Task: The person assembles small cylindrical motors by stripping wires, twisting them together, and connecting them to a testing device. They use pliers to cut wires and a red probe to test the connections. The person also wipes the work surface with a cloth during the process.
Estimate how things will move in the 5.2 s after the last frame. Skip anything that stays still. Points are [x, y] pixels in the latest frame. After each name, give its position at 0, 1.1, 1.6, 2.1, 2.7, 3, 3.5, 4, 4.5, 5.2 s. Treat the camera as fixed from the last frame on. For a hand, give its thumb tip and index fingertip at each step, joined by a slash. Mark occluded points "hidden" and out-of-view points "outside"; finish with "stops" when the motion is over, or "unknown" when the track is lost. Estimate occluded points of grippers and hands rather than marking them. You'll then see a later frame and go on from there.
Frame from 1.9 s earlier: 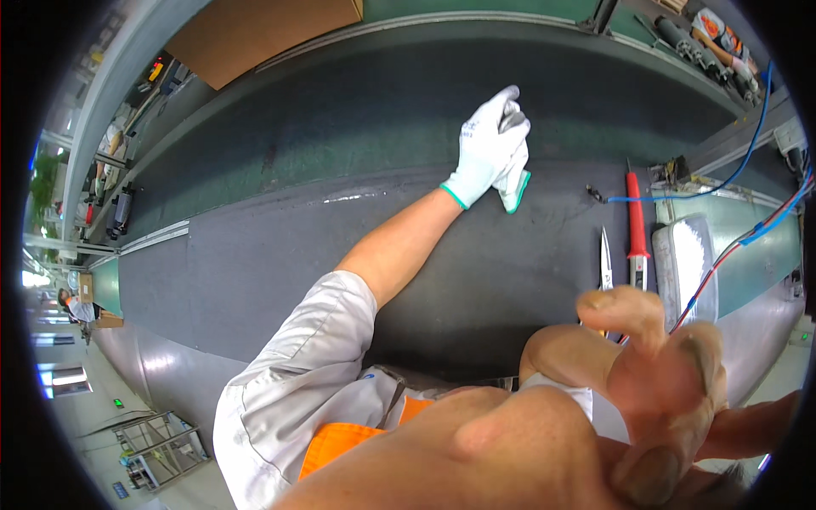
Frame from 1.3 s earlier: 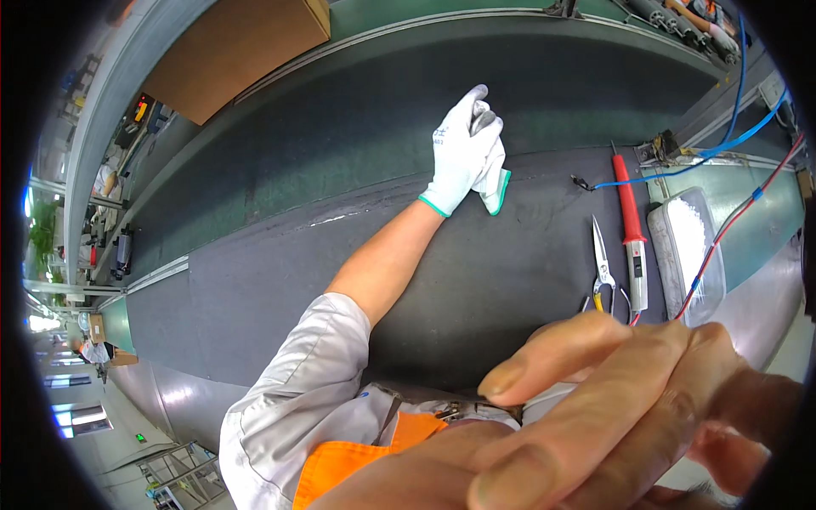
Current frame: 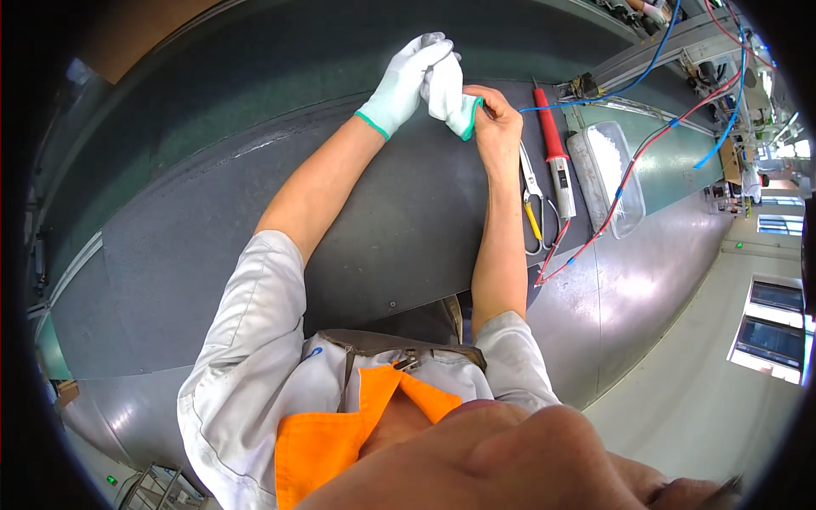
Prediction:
white work glove with green cuff: [445, 92] [465, 113] [390, 95] [428, 106] [474, 111] [478, 116] [490, 119] [477, 127] [482, 132] [484, 133]
left hand: [439, 41]/[443, 35] [452, 109]/[453, 89] [467, 128]/[453, 124] [482, 154]/[471, 136] [490, 189]/[484, 184] [499, 199]/[491, 192] [498, 206]/[488, 202] [500, 211]/[492, 204] [497, 218]/[490, 208] [495, 220]/[489, 211]
right hand: [474, 104]/[469, 87] [517, 125]/[526, 111] [469, 143]/[462, 114] [487, 129]/[483, 115] [469, 77]/[441, 77] [487, 63]/[447, 62] [488, 61]/[451, 61] [493, 76]/[459, 64] [504, 85]/[460, 68] [505, 86]/[461, 70]

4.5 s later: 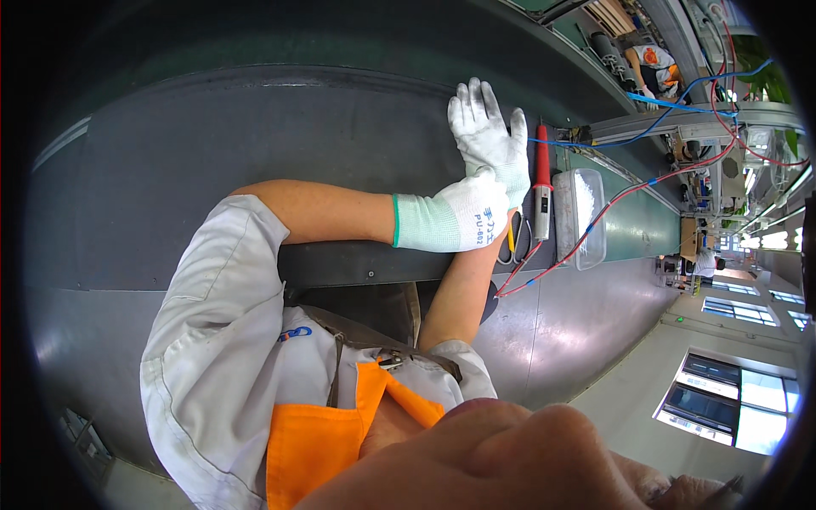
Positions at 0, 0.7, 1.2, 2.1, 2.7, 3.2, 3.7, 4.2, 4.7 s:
white work glove with green cuff: [491, 144] [493, 146] [490, 149] [512, 140] [478, 131] [475, 125] [475, 119] [478, 120] [471, 119]
left hand: [483, 222]/[479, 212] [480, 223]/[476, 214] [477, 228]/[475, 218] [489, 186]/[483, 173] [462, 90]/[450, 91] [473, 97]/[486, 84] [455, 104]/[485, 77] [434, 102]/[444, 64] [411, 99]/[435, 112]
right hand: [521, 112]/[489, 86] [521, 113]/[489, 88] [517, 121]/[489, 96] [517, 123]/[496, 104] [467, 148]/[465, 146] [509, 139]/[479, 117] [497, 124]/[471, 108] [448, 116]/[466, 96] [456, 129]/[469, 99]

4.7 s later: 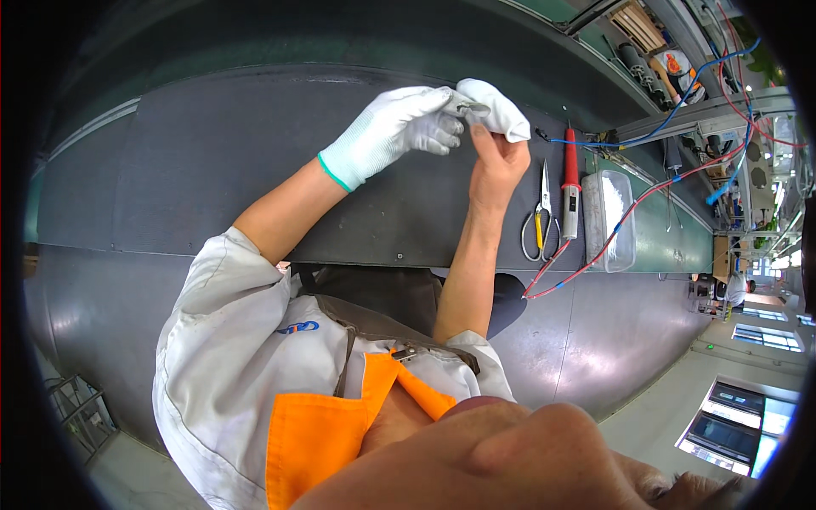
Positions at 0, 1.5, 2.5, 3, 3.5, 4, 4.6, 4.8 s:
white work glove with green cuff: [495, 110] [499, 120] [497, 133] [501, 136] [496, 125] [482, 130] stops
left hand: [440, 90]/[463, 105] [467, 122]/[474, 136] [465, 140]/[491, 121] [481, 159]/[494, 131] [449, 124]/[472, 88] [418, 94]/[445, 104] [432, 112]/[436, 110] [450, 157]/[449, 149]
right hand: [481, 119]/[493, 92] [475, 134]/[494, 108] [491, 143]/[477, 106] [478, 142]/[484, 110] [516, 151]/[489, 107] [520, 164]/[491, 125] [483, 147]/[476, 126] [468, 142]/[463, 119]

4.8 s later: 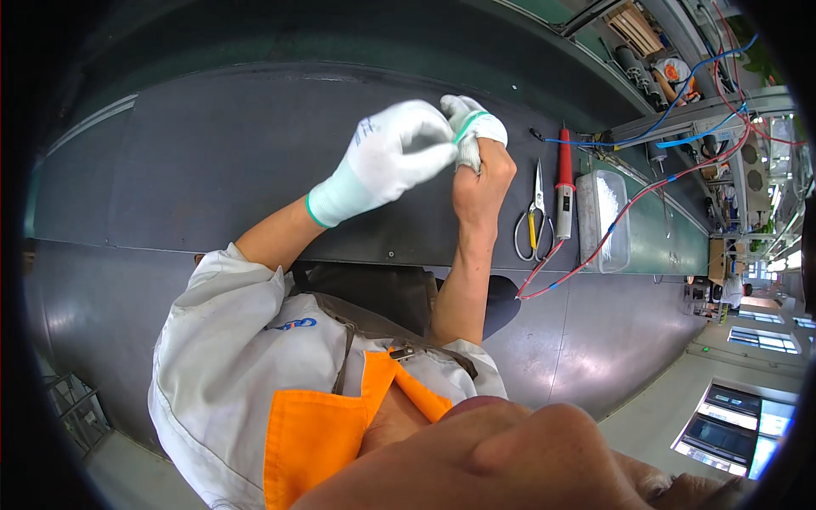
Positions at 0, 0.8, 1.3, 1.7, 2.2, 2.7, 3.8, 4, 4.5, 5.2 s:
white work glove with green cuff: [477, 126] [505, 145] [498, 143] [497, 138] [493, 135] [500, 148] [528, 148] [518, 153] [513, 134] [504, 152]
left hand: [442, 153]/[441, 145] [469, 193]/[469, 188] [470, 197]/[500, 161] [482, 197]/[498, 189] [452, 215]/[473, 208] [477, 211]/[476, 182] [460, 244]/[455, 238] [473, 219]/[492, 210] [484, 184]/[510, 177] [514, 32]/[537, 35]
right hand: [461, 138]/[456, 116] [541, 118]/[523, 86] [513, 107]/[492, 88] [506, 101]/[489, 90] [515, 100]/[513, 76] [524, 118]/[528, 96] [541, 103]/[552, 90] [516, 111]/[524, 111] [496, 101]/[515, 94] [491, 103]/[470, 102]

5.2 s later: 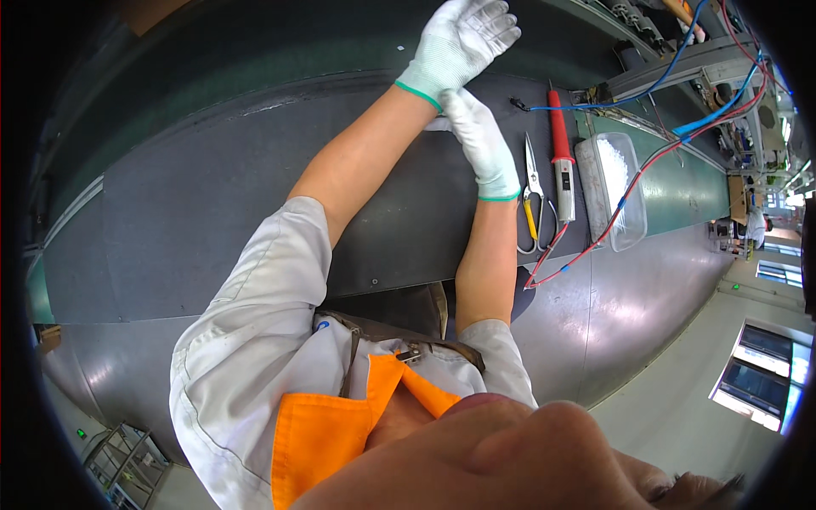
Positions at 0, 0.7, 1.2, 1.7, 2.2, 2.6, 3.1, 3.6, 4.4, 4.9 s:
white work glove with green cuff: [481, 140] [455, 145] [480, 146] [451, 147] [502, 133] [510, 128] [499, 129] stops
left hand: outside outside [519, 37]/[525, 19] [496, 53]/[505, 39] [489, 58]/[498, 58] [508, 76]/[519, 64] [492, 55]/[504, 59] stops
right hand: [451, 88]/[430, 89] [408, 112]/[409, 128] [430, 104]/[425, 130] [400, 122]/[404, 149] [508, 85]/[468, 92] [512, 87]/[527, 80] [494, 90]/[508, 78] stops

